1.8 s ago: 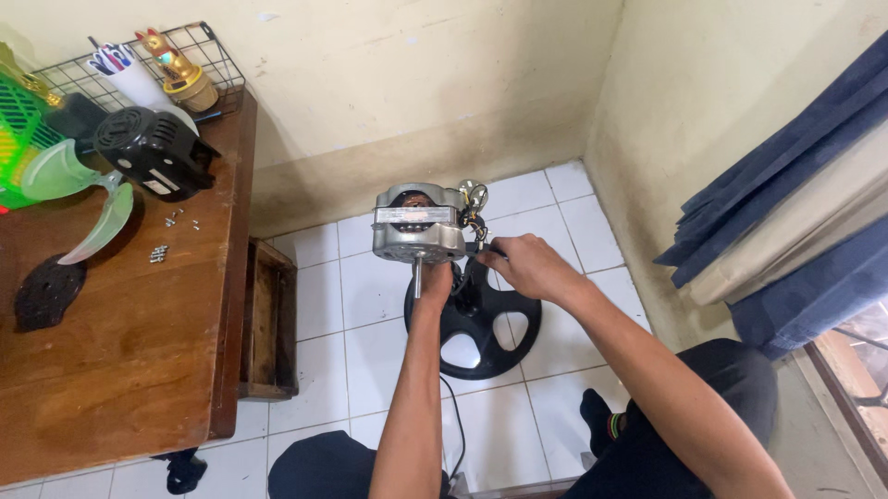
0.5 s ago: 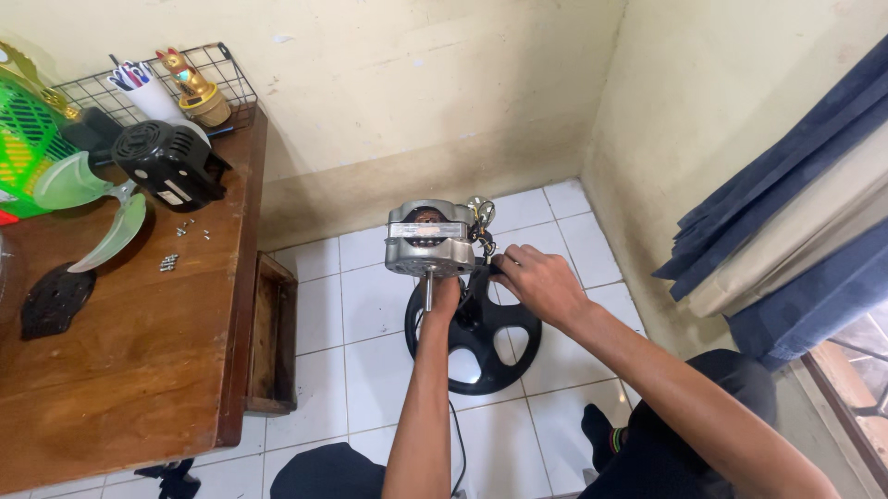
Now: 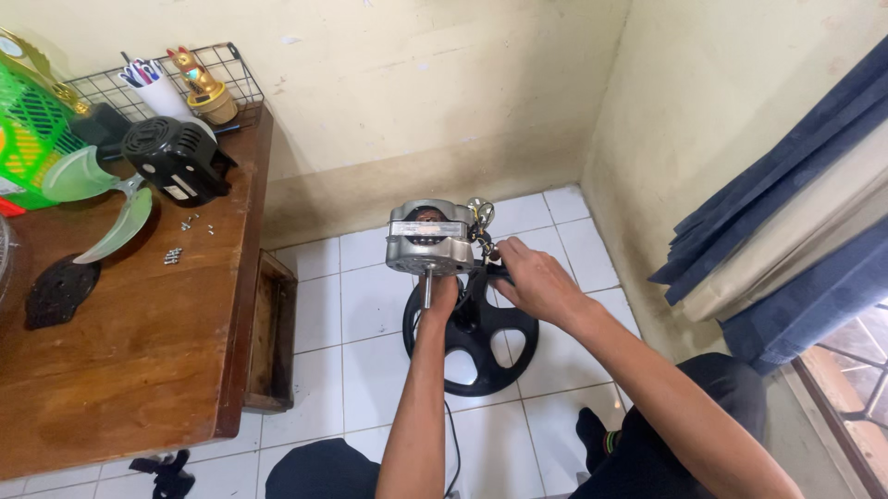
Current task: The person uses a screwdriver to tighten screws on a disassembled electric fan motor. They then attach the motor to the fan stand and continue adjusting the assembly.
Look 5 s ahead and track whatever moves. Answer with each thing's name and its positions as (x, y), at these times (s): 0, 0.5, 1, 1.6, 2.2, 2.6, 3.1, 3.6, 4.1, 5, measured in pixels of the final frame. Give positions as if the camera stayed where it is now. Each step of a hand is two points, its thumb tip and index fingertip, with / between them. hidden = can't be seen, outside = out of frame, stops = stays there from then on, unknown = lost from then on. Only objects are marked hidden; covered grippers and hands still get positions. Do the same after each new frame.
left hand: (451, 257)/(454, 254) (451, 258)/(453, 260) (452, 258)/(451, 254) (451, 264)/(454, 262) (457, 264)/(454, 256) (454, 267)/(452, 260) (456, 270)/(456, 263) (455, 275)/(451, 262) (442, 270)/(446, 262) (446, 267)/(451, 268)
right hand: (493, 282)/(502, 261) (493, 279)/(497, 270) (490, 285)/(504, 275) (491, 284)/(500, 269) (491, 286)/(504, 278) (498, 291)/(501, 278) (494, 287)/(504, 275) (499, 286)/(503, 285) (497, 295)/(503, 277) (497, 285)/(506, 276)

